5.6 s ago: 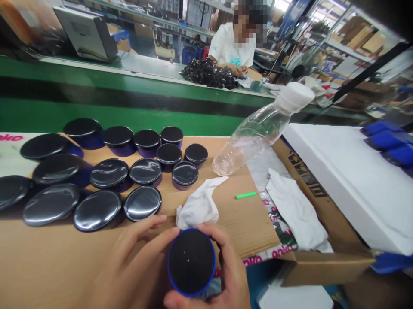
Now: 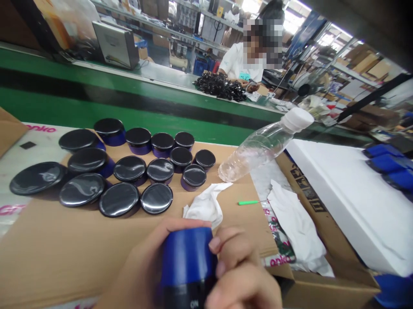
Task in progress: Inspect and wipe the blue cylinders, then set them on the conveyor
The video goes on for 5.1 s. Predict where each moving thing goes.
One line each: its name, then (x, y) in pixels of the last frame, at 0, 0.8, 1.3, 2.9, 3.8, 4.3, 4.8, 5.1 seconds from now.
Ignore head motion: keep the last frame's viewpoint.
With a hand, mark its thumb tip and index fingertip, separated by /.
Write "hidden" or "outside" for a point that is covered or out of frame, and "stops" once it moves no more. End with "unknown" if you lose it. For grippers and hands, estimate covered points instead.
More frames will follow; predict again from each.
blue cylinder with black ends: (187, 266) (194, 241) (197, 245) (172, 145) (150, 128) (160, 143) (154, 143) (173, 125)
left hand: (211, 284)/(203, 231) (190, 251)/(194, 208) (188, 253)/(198, 207) (183, 166)/(178, 119) unknown
right hand: (225, 292)/(206, 266) (222, 214)/(185, 216) (225, 217)/(181, 214) unknown

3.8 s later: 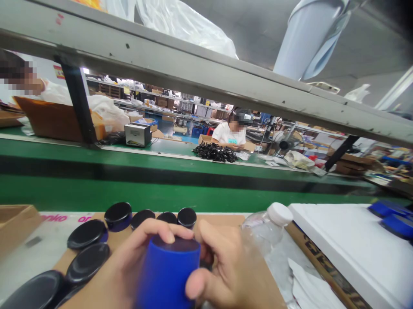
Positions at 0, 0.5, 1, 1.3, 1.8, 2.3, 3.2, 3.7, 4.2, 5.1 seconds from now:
blue cylinder with black ends: (170, 273) (169, 268) (158, 270) (173, 249) (172, 227) (174, 216) (171, 216) (170, 217) (171, 214) (167, 214)
right hand: (198, 266)/(212, 265) (205, 218)/(170, 211) (193, 229)/(139, 244) (153, 294)/(176, 211) (155, 261)/(177, 198) (159, 246)/(175, 195) (157, 242)/(170, 203) (157, 240)/(168, 202) (157, 241)/(168, 201) (184, 231)/(186, 191)

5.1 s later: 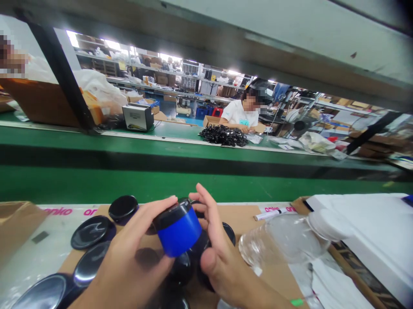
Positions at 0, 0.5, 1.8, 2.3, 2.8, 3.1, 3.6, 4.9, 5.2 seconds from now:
blue cylinder with black ends: (177, 227) (193, 256) (154, 180) stops
blue cylinder with black ends: hidden hidden (217, 256) (228, 232) (214, 246) (209, 253) (206, 250) (210, 242) (222, 246)
left hand: (175, 242)/(177, 204) (169, 254)/(188, 226) unknown
right hand: (202, 255)/(197, 188) (203, 217)/(180, 200) (225, 283)/(215, 230) (255, 238)/(223, 193) (232, 220)/(204, 199) (214, 271)/(215, 198) (194, 299)/(212, 199) (228, 203)/(198, 189) (232, 193)/(188, 194)

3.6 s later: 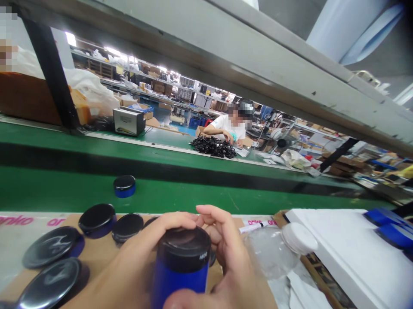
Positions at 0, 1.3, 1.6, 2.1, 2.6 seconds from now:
blue cylinder with black ends: (182, 266) (185, 257) (198, 262) (189, 237) (188, 235)
left hand: (189, 284)/(188, 222) (183, 248)/(203, 238) (178, 256)/(197, 222) (175, 255)/(180, 211) (177, 253)/(191, 207)
right hand: outside/(194, 210) (207, 215)/(181, 199) (213, 205)/(171, 205) (172, 268)/(201, 192) (182, 255)/(191, 199)

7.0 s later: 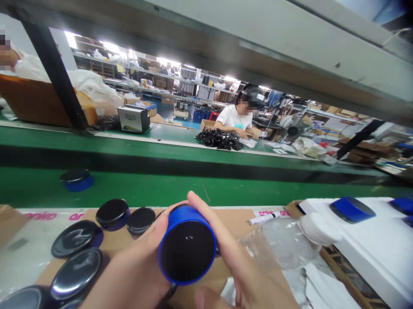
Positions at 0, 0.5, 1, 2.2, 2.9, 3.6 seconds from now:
blue cylinder with black ends: (187, 245) (186, 243) (180, 234) (189, 243) (193, 254) (193, 259)
left hand: (172, 213)/(188, 209) (179, 216)/(192, 215) (201, 250)/(185, 200) (174, 237)/(187, 211) (178, 250)/(212, 228) (181, 260)/(185, 225)
right hand: (187, 295)/(193, 200) (202, 248)/(192, 195) (280, 229)/(240, 247) (214, 232)/(186, 197) (201, 229)/(182, 205) (207, 214)/(171, 214)

